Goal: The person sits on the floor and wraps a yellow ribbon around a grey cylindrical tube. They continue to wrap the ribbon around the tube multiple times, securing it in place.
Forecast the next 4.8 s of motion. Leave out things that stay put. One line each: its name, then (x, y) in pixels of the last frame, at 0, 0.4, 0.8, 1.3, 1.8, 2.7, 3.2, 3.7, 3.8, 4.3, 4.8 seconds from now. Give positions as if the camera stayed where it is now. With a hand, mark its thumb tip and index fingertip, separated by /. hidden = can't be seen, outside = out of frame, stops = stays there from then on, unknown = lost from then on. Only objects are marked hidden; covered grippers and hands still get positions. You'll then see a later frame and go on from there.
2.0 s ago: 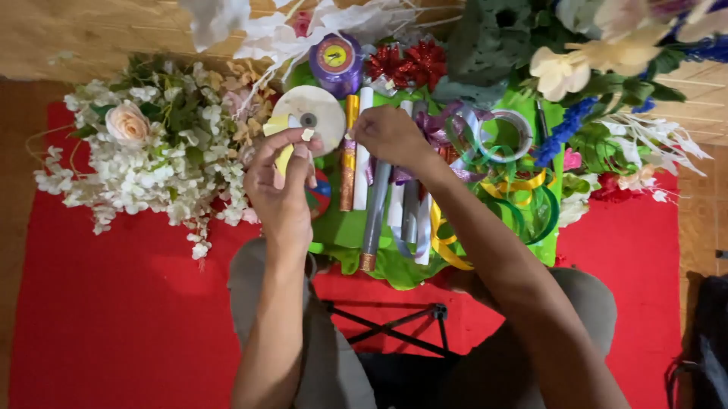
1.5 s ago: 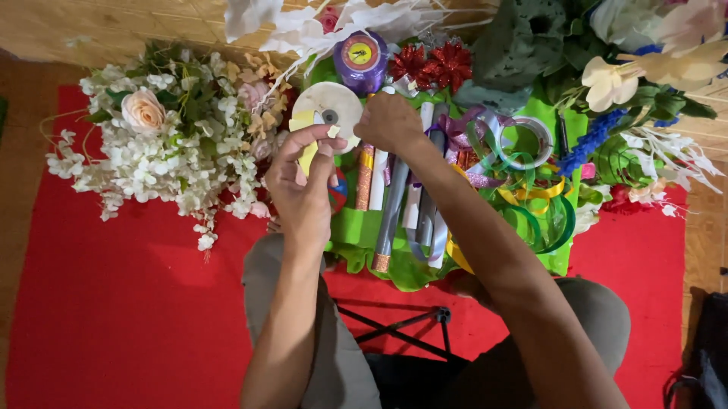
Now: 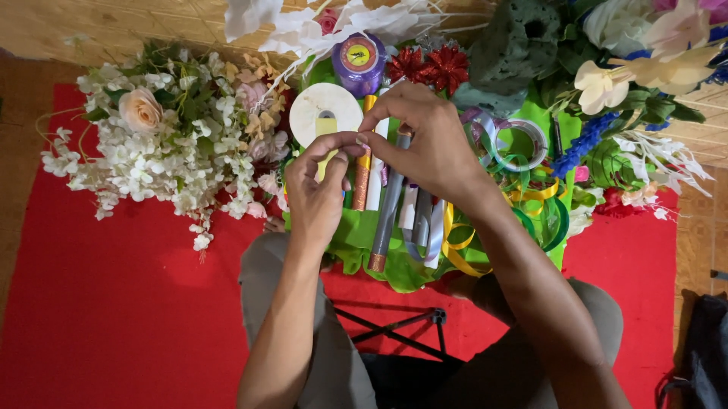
yellow tape roll: (325, 139) (323, 144) (305, 144) (307, 156) (316, 146) (425, 194) (412, 190) (398, 193) stops
left hand: (342, 159)/(361, 137) (337, 157)/(352, 127) (323, 155)/(335, 122) (325, 156)/(337, 123) (325, 158)/(316, 106) (429, 218)/(433, 159) (427, 215)/(431, 198) (426, 214)/(431, 204) (425, 214)/(429, 206) (403, 226)/(433, 191) (413, 222)/(443, 194)
right hand: (367, 135)/(362, 127) (368, 130)/(364, 124) (355, 118)/(358, 116) (360, 115)/(363, 117) (388, 128)/(394, 122) (448, 194)/(447, 191) (453, 195)/(451, 194) (448, 203)/(443, 194) (446, 202)/(444, 198) (446, 207)/(443, 205) (445, 211)/(437, 209)

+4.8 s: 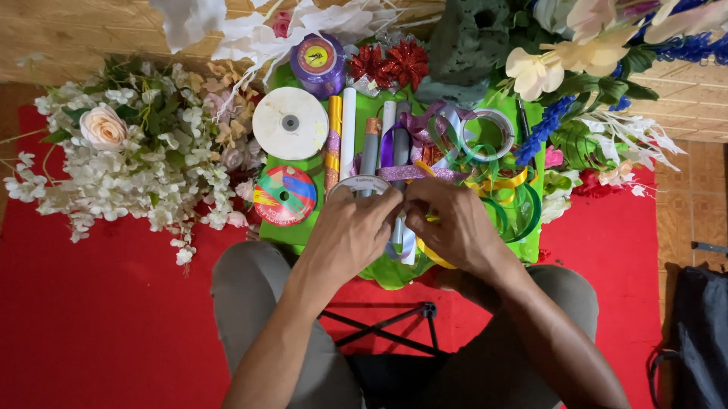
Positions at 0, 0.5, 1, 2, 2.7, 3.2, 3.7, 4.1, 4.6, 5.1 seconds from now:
yellow tape roll: (362, 192) (374, 187) (374, 186) (375, 196) (377, 177) (380, 185) (384, 190) (376, 190) (374, 189) (265, 154)
left hand: (380, 221)/(407, 191) (400, 207)/(415, 200) (398, 202)/(408, 197) (399, 208)/(400, 202) (397, 197)/(413, 197) (400, 197)/(404, 190) (404, 200)/(406, 190) (401, 198)/(405, 194) (395, 197)/(402, 198) (274, 146)/(272, 145)
right hand: (409, 208)/(401, 207) (422, 201)/(402, 201) (417, 201)/(414, 190) (410, 199)/(407, 200) (422, 192)/(413, 201) (434, 185)/(419, 164) (420, 191)/(418, 183) (421, 190)/(416, 180) (421, 181)/(416, 183) (333, 129)/(329, 129)

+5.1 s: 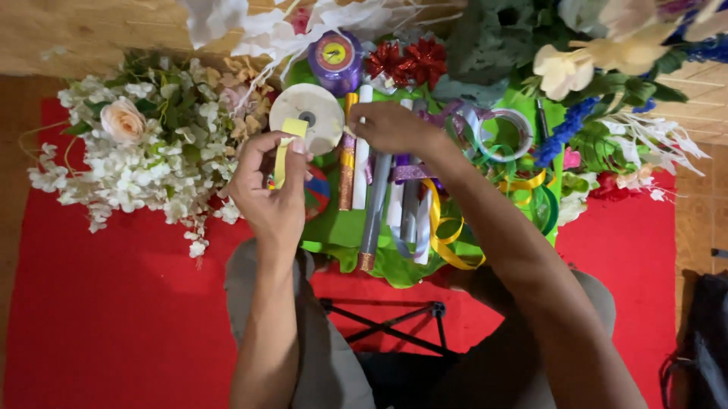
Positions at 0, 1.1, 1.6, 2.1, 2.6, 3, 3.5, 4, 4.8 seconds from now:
yellow tape roll: (287, 150) (269, 145) (268, 144) (273, 143) (356, 160) (406, 179) (403, 190) (396, 194) (396, 194)
left hand: (295, 142)/(293, 141) (286, 153)/(243, 117) (285, 140)/(248, 120) (285, 151)/(256, 122) (355, 165)/(356, 134) (409, 185)/(420, 157) (412, 194)/(418, 170) (413, 189)/(421, 191) (408, 194)/(414, 186)
right hand: (351, 125)/(346, 126) (340, 112)/(342, 115) (348, 112)/(352, 114) (333, 110)/(356, 117) (405, 150)/(387, 136) (432, 174)/(426, 162) (424, 182)/(419, 176) (420, 187)/(416, 172) (437, 177)/(425, 170)

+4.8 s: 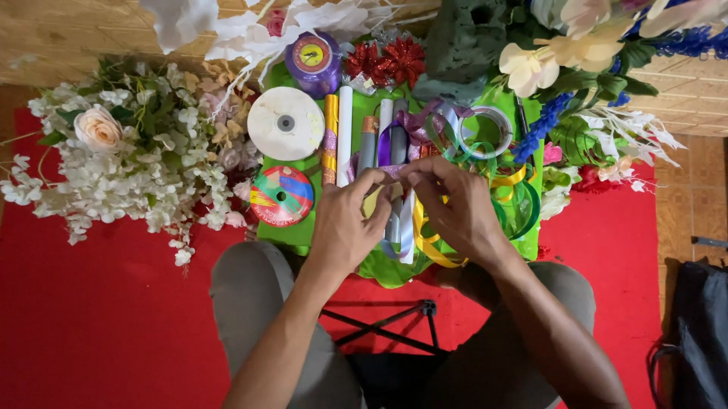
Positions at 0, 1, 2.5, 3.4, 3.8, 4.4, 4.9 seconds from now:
yellow tape roll: (373, 195) (364, 188) (375, 180) (375, 186) (370, 171) (383, 178) (381, 190)
left hand: (385, 195)/(392, 186) (382, 209)/(389, 198) (399, 192)/(408, 189) (391, 201)/(399, 193) (396, 198)/(412, 189) (401, 194)/(405, 191) (394, 198)/(399, 187)
right hand: (413, 177)/(401, 170) (407, 193)/(401, 193) (411, 189)/(407, 184) (415, 186)/(404, 180) (419, 189)/(409, 189) (412, 190)/(412, 179) (410, 187)/(406, 174)

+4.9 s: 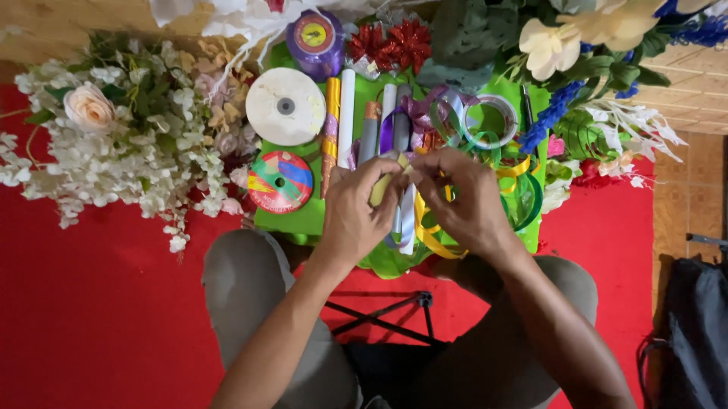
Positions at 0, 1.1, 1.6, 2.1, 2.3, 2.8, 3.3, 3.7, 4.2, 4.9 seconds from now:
yellow tape roll: (384, 177) (389, 184) (382, 159) (389, 158) (388, 159) (384, 160) (356, 153) (236, 127) (222, 126) (232, 128)
left hand: (397, 185)/(403, 174) (405, 191)/(405, 189) (398, 189)/(417, 185) (401, 175)/(412, 170) (404, 176)/(409, 169) (406, 177)/(410, 170) (358, 162)/(363, 156) (236, 124)/(234, 119) (231, 121)/(230, 120) (236, 121)/(238, 118)
right hand: (414, 175)/(411, 160) (418, 186)/(406, 184) (425, 179)/(414, 187) (432, 167)/(420, 158) (426, 172)/(421, 161) (422, 173)/(418, 169) (426, 160)/(416, 151) (328, 110)/(329, 107) (309, 131)/(320, 131) (300, 131)/(325, 120)

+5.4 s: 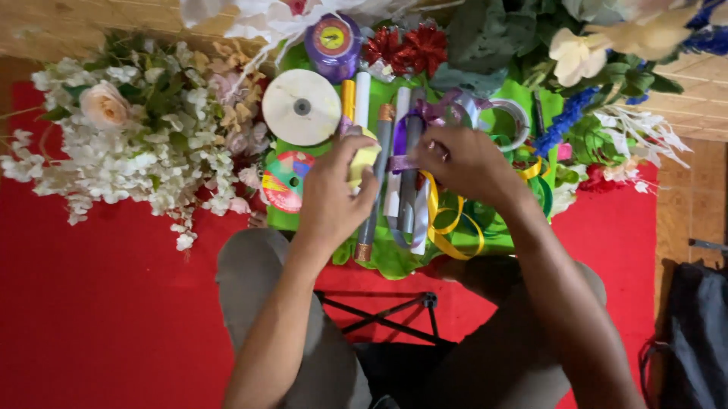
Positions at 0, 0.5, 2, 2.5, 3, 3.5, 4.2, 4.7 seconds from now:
yellow tape roll: (363, 159) (436, 157) (462, 133) (415, 131) stops
grey tube with copper ends: (377, 182) (377, 182) (372, 182) (361, 178) (364, 173) (364, 175) (390, 184) (383, 192)
yellow ribbon: (448, 231) (448, 231) (448, 231) (448, 231) (446, 231) (480, 203) (592, 305) (500, 184)
left hand: (366, 168)/(376, 144) (425, 169)/(409, 126) (380, 200)/(362, 168) (360, 193)/(362, 164) (374, 185)/(374, 158) (374, 177)/(388, 160) (392, 167)/(397, 174) (376, 159)/(409, 153)
right hand: (418, 154)/(421, 149) (411, 192)/(411, 175) (459, 153)/(454, 143) (420, 155)/(411, 147) (431, 191)/(434, 176) (494, 193)/(499, 176) outside (515, 193)/(508, 191)

